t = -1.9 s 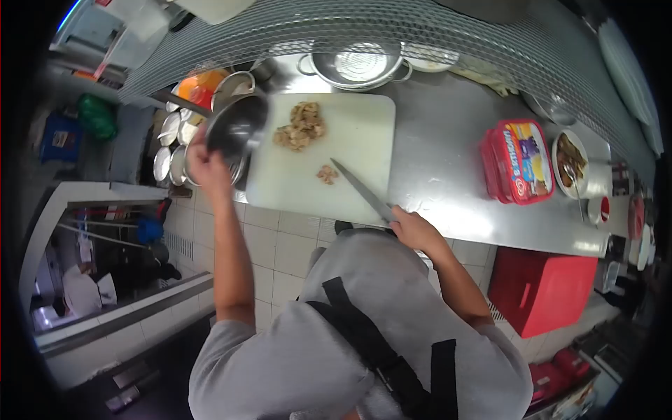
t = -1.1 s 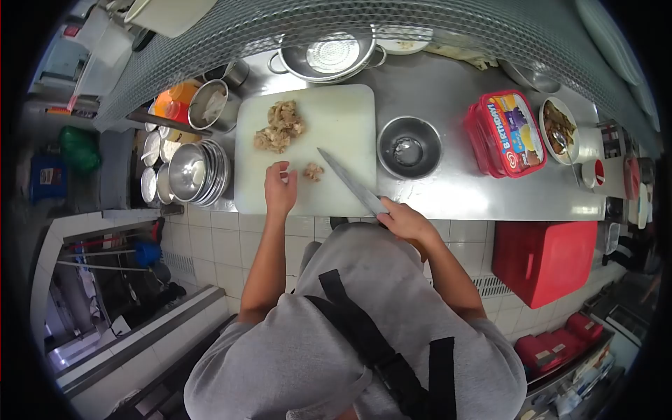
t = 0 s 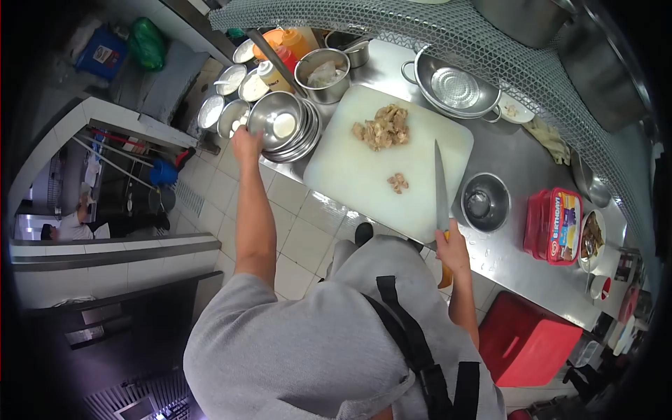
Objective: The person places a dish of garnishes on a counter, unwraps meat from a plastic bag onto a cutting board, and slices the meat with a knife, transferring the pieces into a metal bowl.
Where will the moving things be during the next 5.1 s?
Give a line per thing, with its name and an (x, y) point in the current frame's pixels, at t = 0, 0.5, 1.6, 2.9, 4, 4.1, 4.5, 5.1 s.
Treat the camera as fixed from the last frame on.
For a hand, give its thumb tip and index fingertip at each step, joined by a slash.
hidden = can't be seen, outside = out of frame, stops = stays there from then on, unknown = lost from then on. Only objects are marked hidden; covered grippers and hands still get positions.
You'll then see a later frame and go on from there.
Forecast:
kitchen knife with yellow handle: (442, 195) (441, 196) (440, 217) (439, 219) (429, 221) (447, 226) (513, 277) (471, 212)
dark steel bowl: (485, 202) (485, 202) (485, 202) (491, 163) (270, 119) stops
shiny steel bowl: (275, 121) (265, 89) (492, 182) (480, 199) stops
small heap of chopped meat: (398, 183) (398, 183) (398, 183) (398, 183) (415, 185) (437, 187) (475, 202) (475, 202)
left hand: (258, 131)/(247, 128) (241, 101)/(238, 100) (476, 158)/(474, 151) (475, 152)/(467, 147) (421, 190)/(423, 173) (443, 196)/(447, 180) (499, 216)/(507, 202) (378, 123)/(379, 113)
right hand: (437, 232)/(444, 227) (437, 234)/(444, 227) (439, 249)/(443, 238) (442, 250)/(447, 240) (433, 247)/(435, 252) (446, 256)/(449, 260) (500, 302)/(504, 305) (476, 257)/(483, 253)

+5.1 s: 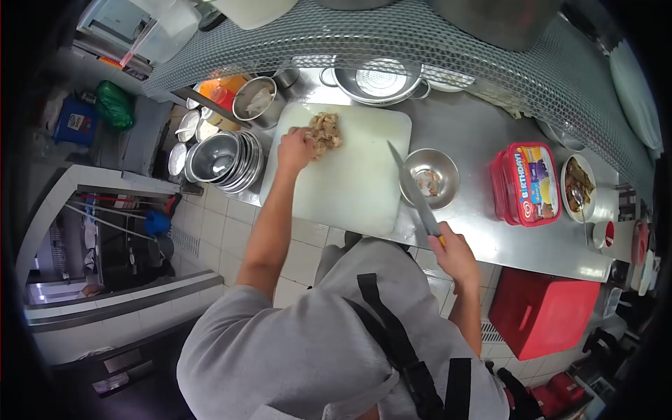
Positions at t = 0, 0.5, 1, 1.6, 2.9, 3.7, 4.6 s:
kitchen knife with yellow handle: (415, 195) (385, 206) (384, 203) (363, 197) (338, 207) (333, 202) (347, 203)
small piece of cooked meat: hidden hidden (293, 145) (299, 168) (315, 193) stops
left hand: (306, 135)/(305, 126) (309, 156)/(311, 145) (299, 153)/(297, 139) (304, 171)/(302, 164) (312, 198)/(311, 193) (310, 202)/(311, 197) (308, 195)/(308, 184)
right hand: (432, 240)/(440, 234) (394, 246)/(403, 243) (393, 246)/(403, 243) (384, 233)/(392, 229) (366, 232)/(367, 225) (359, 227)/(362, 220) (371, 235)/(376, 227)

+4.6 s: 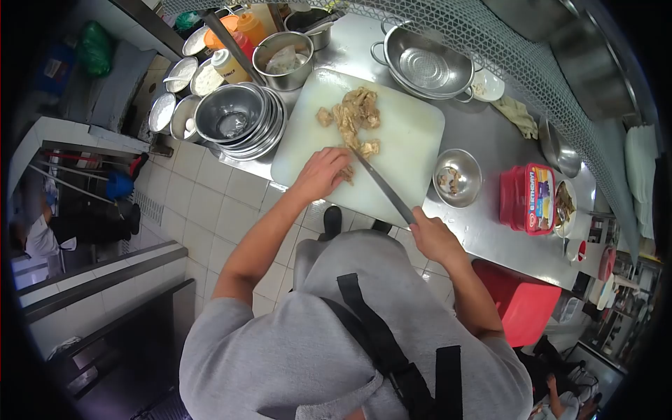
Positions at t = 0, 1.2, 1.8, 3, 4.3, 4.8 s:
kitchen knife with yellow handle: (387, 190) (368, 191) (397, 211) (442, 217) (376, 196) (380, 186)
small piece of cooked meat: (346, 171) (348, 181) (350, 176) (459, 180) hidden hidden
long piece of cooked meat: (351, 138) (351, 138) (351, 138) (351, 138) (351, 138) (342, 173)
left hand: (341, 175)/(346, 163) (346, 189)/(344, 182) (351, 182)/(345, 164) (342, 138)/(356, 125) (344, 174)/(338, 168) (331, 180)/(336, 169)
right hand: (412, 227)/(416, 220) (397, 224)/(399, 217) (411, 247)/(407, 236) (449, 258)/(451, 251) (390, 235)/(395, 227) (399, 224)/(404, 216)

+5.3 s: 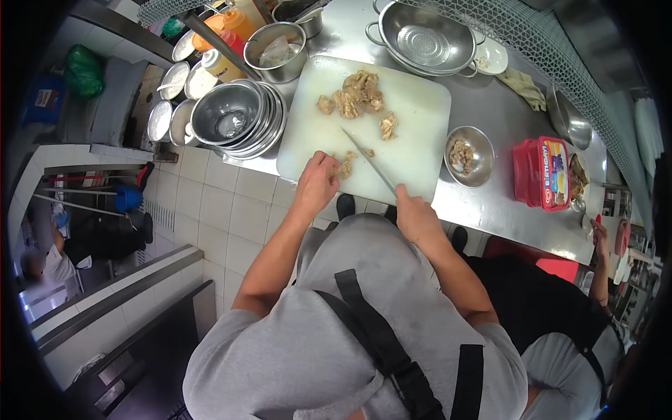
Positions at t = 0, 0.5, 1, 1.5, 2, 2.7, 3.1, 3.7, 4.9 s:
kitchen knife with yellow handle: (375, 167) (378, 163) (367, 169) (369, 179) (372, 166) (366, 171) (355, 169) (354, 172) (407, 200)
long piece of cooked meat: (344, 166) (346, 162) (350, 162) (350, 155) (347, 158) (343, 158) (365, 145) stops
left hand: (333, 175)/(336, 164) (335, 173)/(337, 162) (342, 164)/(345, 156) (344, 167)/(344, 157) (342, 170)/(343, 158) (333, 166)/(338, 161) (330, 166)/(334, 161) (332, 166)/(333, 158) (360, 137)/(367, 126)
right hand: (406, 206)/(402, 192) (407, 203)/(406, 194) (401, 208)/(397, 198) (405, 222)/(402, 210) (403, 206)/(400, 196) (402, 209)/(399, 198) (389, 207)/(385, 196) (386, 206)/(381, 193) (421, 239)/(423, 233)

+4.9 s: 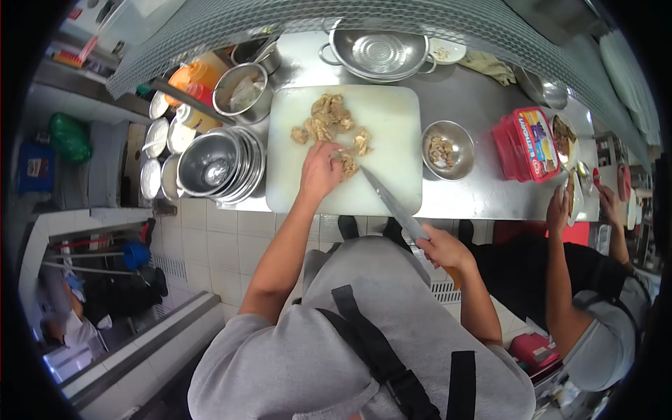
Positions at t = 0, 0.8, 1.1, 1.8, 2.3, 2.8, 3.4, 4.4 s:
kitchen knife with yellow handle: (395, 208) (366, 192) (355, 190) (343, 189) (355, 195) (348, 183) (337, 180) (336, 182)
chunk of cooked meat: (362, 140) (332, 180) (332, 181) (331, 185) (331, 182) (326, 182) (316, 177) (319, 182)
left hand: (336, 159)/(340, 146) (332, 188)/(331, 178) (329, 188)/(333, 177) (331, 188)/(327, 179) (324, 187)/(325, 180) (320, 190)/(322, 179) (309, 184)/(313, 172) (313, 189)/(315, 180)
right hand: (417, 242)/(418, 236) (398, 223)/(397, 212) (391, 223)/(387, 212) (375, 224)/(372, 215) (393, 227)/(388, 217) (390, 216)/(385, 204) (378, 205)/(373, 197) (372, 210)/(368, 200)

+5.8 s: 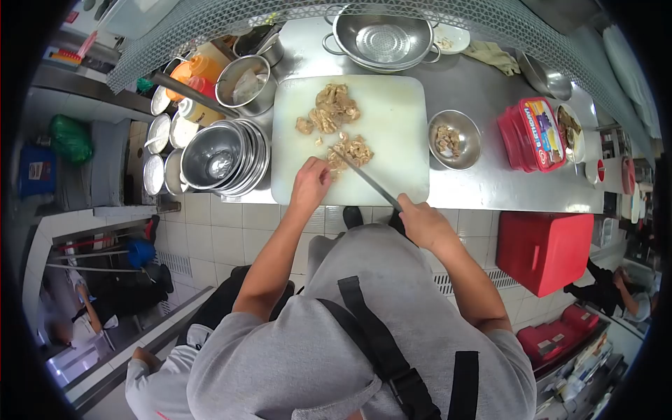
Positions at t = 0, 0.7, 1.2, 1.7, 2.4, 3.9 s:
kitchen knife with yellow handle: (374, 184) (371, 178) (347, 189) (367, 188) (347, 173) (336, 190)
round chunk of cooked meat: (304, 125) (304, 125) (313, 135) (323, 171) (324, 174) (323, 187)
left hand: (326, 174)/(328, 169) (322, 167)/(326, 162) (312, 143)/(313, 132) (323, 177)/(320, 167) (321, 179)/(321, 172) (321, 186)/(320, 180)
right hand: (403, 215)/(406, 204) (399, 213)/(399, 199) (374, 221)/(375, 212) (397, 221)/(397, 211) (383, 206)/(378, 196) (378, 217)/(372, 209)

